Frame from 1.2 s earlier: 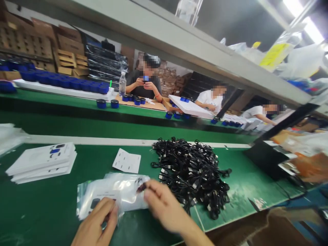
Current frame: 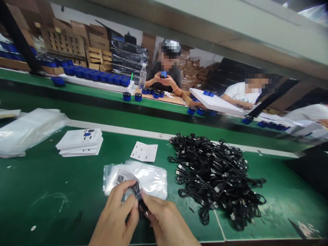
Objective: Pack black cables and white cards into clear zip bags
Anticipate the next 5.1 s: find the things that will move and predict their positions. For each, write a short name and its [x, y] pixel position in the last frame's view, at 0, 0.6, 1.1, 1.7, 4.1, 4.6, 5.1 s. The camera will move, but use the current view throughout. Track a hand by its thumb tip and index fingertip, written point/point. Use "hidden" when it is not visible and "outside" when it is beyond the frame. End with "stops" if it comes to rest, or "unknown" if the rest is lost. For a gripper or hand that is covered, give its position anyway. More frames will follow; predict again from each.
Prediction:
clear zip bag: [126, 191] [135, 200] [131, 215] [138, 212] hidden hidden hidden
white printed card: [123, 182] [126, 186] [131, 220] [140, 216] hidden hidden hidden
coiled black cable: [139, 198] [137, 205] [129, 212] [135, 211] hidden hidden hidden
small stack of clear zip bags: [141, 179] [141, 179] [141, 179] [141, 179] [141, 179] [133, 182] [133, 181]
left hand: [133, 202]/[139, 205] [140, 216]/[147, 222] [139, 197]/[135, 202] [133, 191]/[128, 209] unknown
right hand: [150, 217]/[131, 203] [143, 203]/[147, 199] [145, 200]/[146, 199] [153, 192]/[156, 206] [114, 225]/[111, 215] [151, 193]/[159, 171] [141, 196]/[139, 205]

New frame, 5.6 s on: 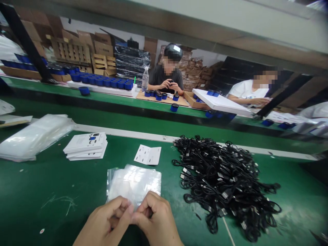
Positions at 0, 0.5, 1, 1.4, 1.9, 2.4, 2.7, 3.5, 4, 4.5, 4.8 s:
clear zip bag: [128, 195] [128, 193] [123, 195] [125, 195] [129, 196] [128, 196] [129, 196] [122, 196] [115, 185] [103, 178] [112, 192]
white printed card: [148, 154] [148, 154] [148, 154] [148, 154] [144, 154] [149, 157] [148, 156] [145, 190] [124, 205] [122, 208] [126, 197]
left hand: [134, 204]/[127, 224] [134, 207]/[129, 221] [127, 204]/[126, 221] [123, 204]/[116, 227] [123, 194]/[117, 212] [123, 193]/[118, 211] [124, 193]/[118, 209] [113, 179]/[117, 188] [109, 178]/[112, 194] [95, 177]/[102, 187] [102, 176]/[107, 185]
right hand: [127, 210]/[138, 220] [138, 207]/[130, 212] [132, 205]/[130, 215] [132, 201]/[131, 213] [138, 161]/[141, 157] [137, 150]/[149, 145] [132, 152]/[148, 142] [148, 186]/[154, 198] [122, 217]/[119, 228] [114, 224]/[114, 219] [130, 206]/[127, 217]

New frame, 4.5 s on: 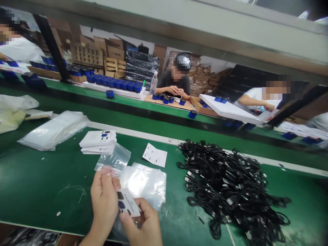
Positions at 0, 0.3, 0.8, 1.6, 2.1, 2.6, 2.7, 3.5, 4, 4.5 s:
clear zip bag: [115, 171] [122, 185] [134, 190] [132, 195] [146, 187] [140, 177] [141, 176] [145, 176] [144, 175] [153, 184]
white printed card: [128, 203] [132, 193] [136, 205] [140, 187] [142, 178] [140, 172] [141, 171] [144, 170] [141, 167] [150, 176]
coiled black cable: hidden hidden hidden hidden hidden [181, 165] [179, 163] [155, 181] [156, 188] [154, 184]
left hand: [108, 169]/[113, 179] [113, 169]/[117, 178] [128, 176]/[128, 183] [144, 211]/[147, 220] [146, 198]/[149, 209] [153, 179]/[150, 192] [153, 179]/[150, 192] [152, 182]/[154, 188] [150, 187]/[151, 194] [156, 201]/[162, 201]
right hand: [122, 215]/[122, 210] [137, 200]/[134, 210] [150, 213]/[138, 199] [147, 191]/[147, 194] [150, 189]/[149, 195] [190, 166]/[182, 167] [186, 163]/[181, 164] [160, 191]/[155, 189] [161, 195]/[155, 186] [157, 192]/[156, 182]

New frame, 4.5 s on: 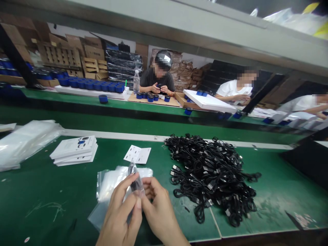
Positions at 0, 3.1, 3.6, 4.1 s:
clear zip bag: [108, 217] [80, 242] [99, 210] [118, 188]
right hand: [139, 193]/[138, 183] outside/[80, 237] [115, 210]/[96, 207] [130, 197]/[119, 189]

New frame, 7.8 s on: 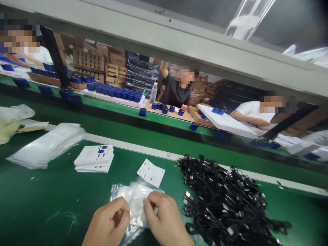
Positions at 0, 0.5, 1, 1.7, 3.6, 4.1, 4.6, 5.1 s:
clear zip bag: [134, 208] hidden hidden [113, 185] hidden [133, 200] [135, 202] [137, 201]
white printed card: [151, 173] [151, 177] [157, 175] [127, 214] hidden [128, 195] [130, 194] [132, 193]
right hand: [147, 199]/[147, 210] [144, 159]/[149, 160] [153, 164]/[154, 161] [128, 214]/[128, 195] unknown

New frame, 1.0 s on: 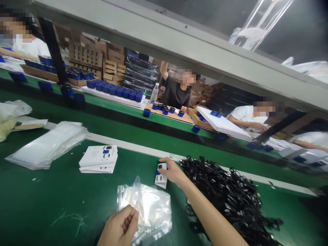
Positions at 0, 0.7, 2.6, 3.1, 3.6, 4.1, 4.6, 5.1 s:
clear zip bag: hidden [124, 186] hidden [141, 201] [143, 202] [146, 201] [147, 197] [158, 225]
white printed card: [161, 176] [137, 215] hidden [135, 195] [137, 195] [140, 194] [141, 195] [152, 216]
coiled black cable: hidden hidden hidden hidden [164, 206] [163, 200] [149, 196] [159, 227]
right hand: [158, 165]/[158, 162] [139, 214]/[140, 196] unknown

